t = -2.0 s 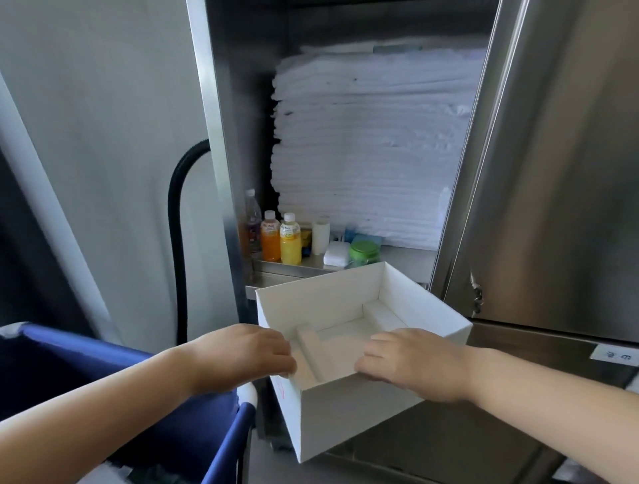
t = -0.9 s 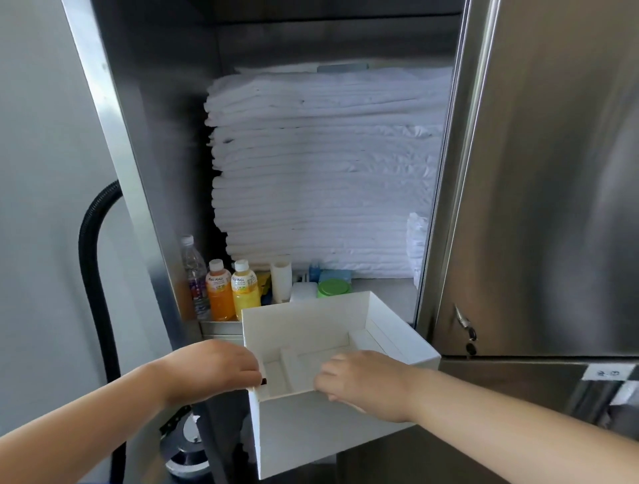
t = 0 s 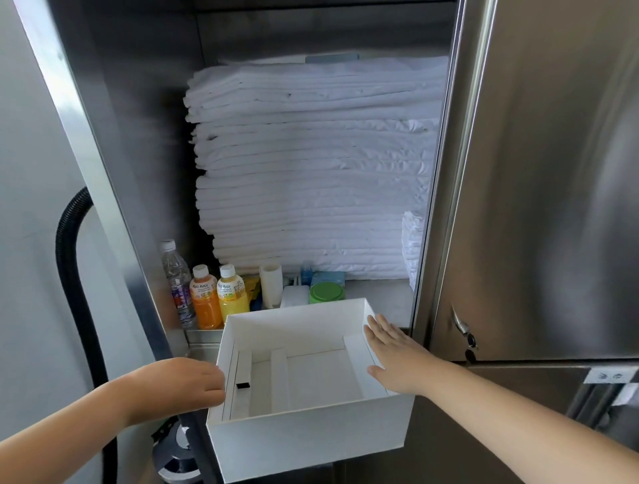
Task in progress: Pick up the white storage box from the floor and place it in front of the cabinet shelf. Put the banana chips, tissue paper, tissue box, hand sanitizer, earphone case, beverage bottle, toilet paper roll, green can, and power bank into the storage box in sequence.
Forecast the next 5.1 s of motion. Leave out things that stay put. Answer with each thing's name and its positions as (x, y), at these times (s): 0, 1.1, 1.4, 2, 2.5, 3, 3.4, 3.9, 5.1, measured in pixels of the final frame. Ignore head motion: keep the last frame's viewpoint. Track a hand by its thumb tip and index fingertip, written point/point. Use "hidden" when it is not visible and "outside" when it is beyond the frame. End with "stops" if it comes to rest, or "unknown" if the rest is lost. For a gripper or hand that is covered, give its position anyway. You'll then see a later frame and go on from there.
white storage box: (310, 384) (308, 384) (306, 380) (300, 374) (300, 373) (296, 358) (295, 357) (291, 350) (290, 338)
left hand: (206, 393)/(226, 394) (263, 339)/(257, 303) (262, 330)/(261, 297) (260, 318)/(262, 289) stops
right hand: (367, 359)/(366, 318) (358, 332)/(356, 299) (355, 324)/(347, 292) (337, 320)/(326, 289) (329, 307)/(309, 293) (322, 300)/(304, 297) (303, 287)/(287, 277) (263, 282)/(253, 268) (249, 287)/(235, 276)

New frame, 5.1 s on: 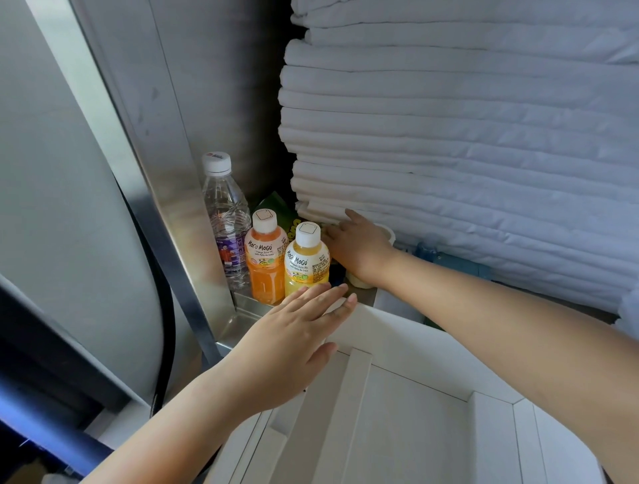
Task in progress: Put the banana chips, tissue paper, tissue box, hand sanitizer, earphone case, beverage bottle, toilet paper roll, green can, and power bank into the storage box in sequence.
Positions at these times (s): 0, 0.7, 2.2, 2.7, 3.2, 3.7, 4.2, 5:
white storage box: (399, 419) (400, 415) outside outside (390, 475) (393, 473) (392, 479) (402, 477)
green banana chips bag: (295, 222) (317, 225) (442, 344) (438, 423) (407, 478) (410, 467) (409, 461) (412, 478)
left hand: (341, 335)/(362, 285) (340, 336)/(361, 288) (340, 331)/(360, 283) (330, 329)/(354, 283) (327, 324)/(353, 284) (327, 321)/(355, 283) (326, 324)/(354, 284) (355, 358)/(356, 288)
right hand: (330, 251)/(314, 227) (339, 221)/(319, 199) (561, 356)/(497, 323) outside outside outside/(351, 411) (361, 476)/(361, 387) outside/(365, 383)

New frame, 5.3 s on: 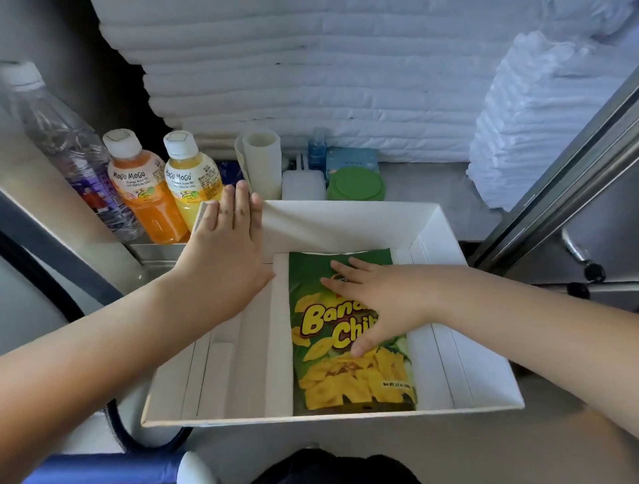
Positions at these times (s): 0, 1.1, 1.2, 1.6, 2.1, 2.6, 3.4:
white storage box: (334, 317) (326, 327) stops
left hand: (276, 258)/(254, 186) (302, 335)/(299, 265) (305, 343)/(302, 275) (300, 351)/(306, 278) (318, 346)/(317, 285) (357, 294)/(387, 252) (379, 297)/(406, 281)
right hand: (349, 351)/(318, 273) (376, 323)/(353, 265) (381, 310)/(379, 276) (408, 301)/(392, 286) (407, 301)/(388, 285) (392, 310)/(385, 308) (408, 353)/(401, 344)

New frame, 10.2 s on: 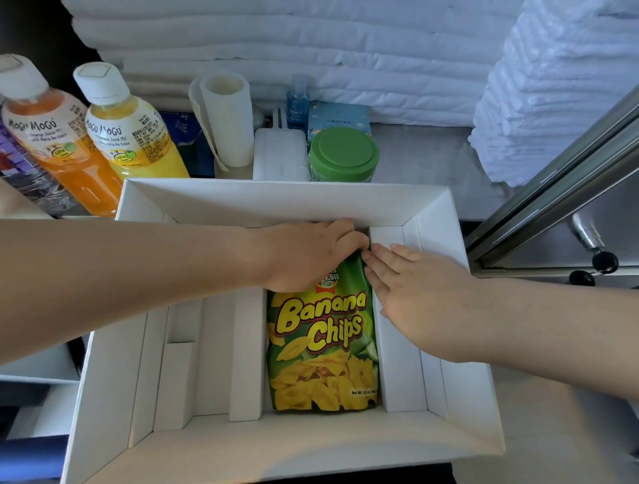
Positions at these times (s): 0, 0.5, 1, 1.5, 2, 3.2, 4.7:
green banana chips bag: (321, 324) (321, 324) (322, 322) (321, 322) (320, 325) (338, 283) (338, 283)
left hand: (344, 258)/(372, 231) (345, 271)/(374, 235) (306, 343)/(334, 262) (314, 380)/(333, 270) (308, 330)/(335, 256) (223, 127)/(225, 95) (104, 23)/(109, 66)
right hand: (374, 292)/(359, 248) (368, 292)/(356, 250) (361, 305)/(356, 268) (346, 347)/(317, 281) (338, 322)/(329, 293) (299, 153)/(293, 145) (153, 137)/(159, 115)

